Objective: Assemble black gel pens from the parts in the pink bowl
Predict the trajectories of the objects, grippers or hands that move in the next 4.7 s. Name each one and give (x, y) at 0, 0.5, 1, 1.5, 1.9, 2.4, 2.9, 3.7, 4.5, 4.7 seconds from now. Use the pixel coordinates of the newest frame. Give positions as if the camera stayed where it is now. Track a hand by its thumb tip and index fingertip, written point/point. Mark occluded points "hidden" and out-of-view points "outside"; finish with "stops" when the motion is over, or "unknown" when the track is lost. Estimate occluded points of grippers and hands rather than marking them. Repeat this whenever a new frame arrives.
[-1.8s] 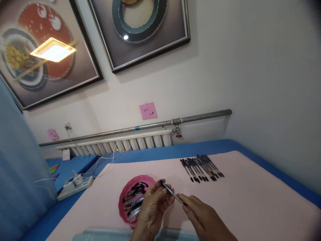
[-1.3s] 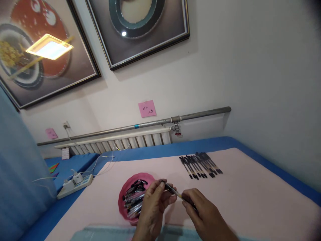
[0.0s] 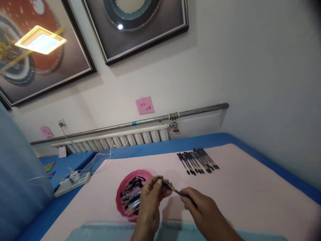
black gel pen: (180, 193) (179, 193) (178, 195) (178, 197) (179, 198) (176, 199) (178, 198) (179, 194) (168, 207) (167, 208)
clear pen cap with black clip: (166, 183) (165, 185) (167, 185) (166, 186) (144, 178) (162, 184) (159, 185) (156, 185) stops
left hand: (162, 178)/(162, 177) (164, 179)/(163, 179) (165, 179)/(164, 179) (165, 179)/(164, 180) (142, 171)/(141, 173) (168, 185)/(167, 182) (168, 183)/(167, 185) (152, 176)/(155, 174) (152, 175)/(153, 175) (153, 177)/(155, 177)
right hand: (183, 195)/(179, 200) (183, 196)/(178, 198) (181, 196)/(182, 205) (179, 199)/(182, 207) (181, 200)/(185, 208) (177, 204)/(180, 206) (177, 198)/(182, 206) (172, 187)/(177, 202) (165, 211)/(174, 222) (165, 212)/(174, 223)

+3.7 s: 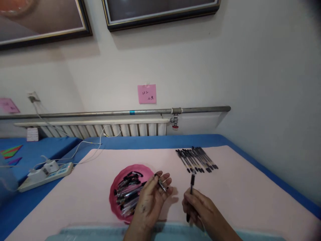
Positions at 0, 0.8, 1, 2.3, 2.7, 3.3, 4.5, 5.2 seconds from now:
black gel pen: (191, 197) (177, 212) (177, 213) (212, 153) (211, 157) hidden hidden hidden
pink bowl of pen parts: (130, 192) (130, 192) (130, 192) (130, 192) (130, 192) (137, 193) stops
right hand: (183, 190)/(186, 205) (173, 216)/(184, 229) (174, 217)/(184, 229) (215, 156)/(212, 156) (216, 156)/(211, 157) (173, 158)/(170, 159) (142, 202)/(139, 210) unknown

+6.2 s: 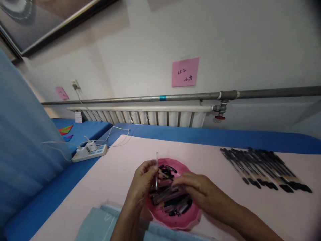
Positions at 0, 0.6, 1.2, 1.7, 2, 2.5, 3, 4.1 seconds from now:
small black end plug: (211, 199) (211, 199) (211, 199) (211, 199) (211, 199) (211, 199) hidden (183, 174)
clear pen barrel: (157, 171) (168, 171) (169, 174) (172, 172) (156, 167) (154, 166) (157, 166) (165, 168)
black ink refill: hidden (205, 157) (201, 160) (178, 158) (152, 156) (147, 158) (150, 158) hidden
left hand: (160, 165)/(158, 163) (169, 170)/(174, 172) (173, 175)/(177, 176) (174, 174)/(176, 174) (154, 161)/(156, 157) (151, 161)/(150, 157) (155, 162)/(153, 156) (168, 166)/(167, 166)
right hand: (181, 185)/(171, 188) (207, 152)/(200, 155) (202, 156)/(195, 159) (193, 172)/(192, 177) (220, 192)/(213, 193) (222, 200)/(202, 197) (207, 190)/(202, 198) (187, 177)/(185, 177)

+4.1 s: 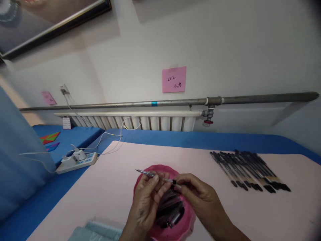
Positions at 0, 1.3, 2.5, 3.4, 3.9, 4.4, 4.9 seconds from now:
pink bowl of pen parts: (166, 204) (166, 204) (166, 204) (172, 201) (182, 202) (182, 201) (181, 206)
small black end plug: (174, 182) (175, 186) (173, 189) (140, 187) (147, 197) (143, 196) hidden
clear pen barrel: (156, 177) (157, 179) (157, 179) (132, 173) (143, 179) (141, 176) (141, 171)
left hand: (159, 174)/(158, 174) (162, 176)/(160, 176) (162, 176)/(159, 178) (135, 166)/(136, 167) (147, 170)/(148, 176) (144, 170)/(145, 168) (146, 168)/(148, 168)
right hand: (178, 185)/(176, 185) (181, 184)/(175, 183) (174, 192)/(174, 196) (191, 177)/(184, 175) (191, 170)/(182, 166) (188, 171)/(180, 167) (167, 182)/(164, 187)

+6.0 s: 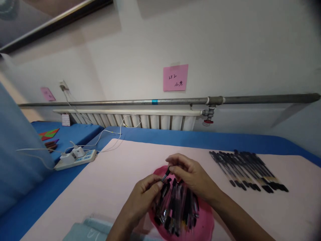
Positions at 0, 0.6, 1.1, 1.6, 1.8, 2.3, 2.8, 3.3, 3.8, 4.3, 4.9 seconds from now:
clear pen barrel: (161, 181) (158, 185) (141, 180) (144, 181) (146, 181) (153, 185) (156, 189) (159, 197) (160, 199) (157, 191) (157, 190)
black rubber grip sleeve: (168, 172) (162, 177) (145, 165) (148, 165) (150, 165) (158, 172) (163, 177) (167, 185) (168, 188) (163, 178) (163, 176)
silver pen nose cone: hidden hidden hidden hidden hidden (168, 162) (168, 171) (171, 176) (174, 177) (166, 168) (165, 167)
left hand: (163, 180)/(166, 185) (163, 178)/(163, 179) (145, 166)/(149, 167) (148, 166)/(152, 168) (150, 167)/(153, 171) (159, 172)/(158, 180) (163, 177)/(163, 186) (162, 184)/(168, 193) (164, 186)/(167, 195) (160, 178)/(162, 186) (160, 178)/(161, 186)
right hand: (171, 166)/(167, 162) (163, 174)/(161, 162) (166, 180)/(164, 186) (162, 184)/(159, 190) (163, 184)/(159, 189) (169, 161)/(169, 161) (168, 172)/(167, 169) (172, 179)/(168, 166) (173, 179)/(171, 170) (165, 170)/(166, 170) (164, 169)/(166, 171)

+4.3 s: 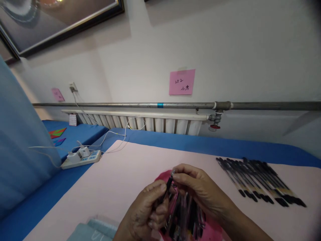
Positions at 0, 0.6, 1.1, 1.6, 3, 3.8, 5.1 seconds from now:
clear pen barrel: (162, 196) (163, 196) (165, 197) (166, 201) (166, 193) (145, 175) (150, 179)
black rubber grip sleeve: (169, 183) (169, 181) (170, 180) hidden (170, 179) (147, 165) (153, 169)
silver pen nose cone: (173, 173) (172, 172) (172, 172) (177, 175) (174, 173) (149, 159) (155, 163)
left hand: (166, 183)/(167, 191) (166, 182)/(167, 191) (167, 180)/(169, 187) (172, 183)/(175, 186) (170, 184)/(173, 182) (148, 169)/(151, 172) (153, 172)/(155, 178)
right hand: (172, 175)/(172, 175) (171, 174)/(173, 176) (171, 174)/(173, 178) (170, 177)/(165, 168) (173, 173)/(168, 173) (171, 206)/(164, 215) (175, 198)/(170, 200)

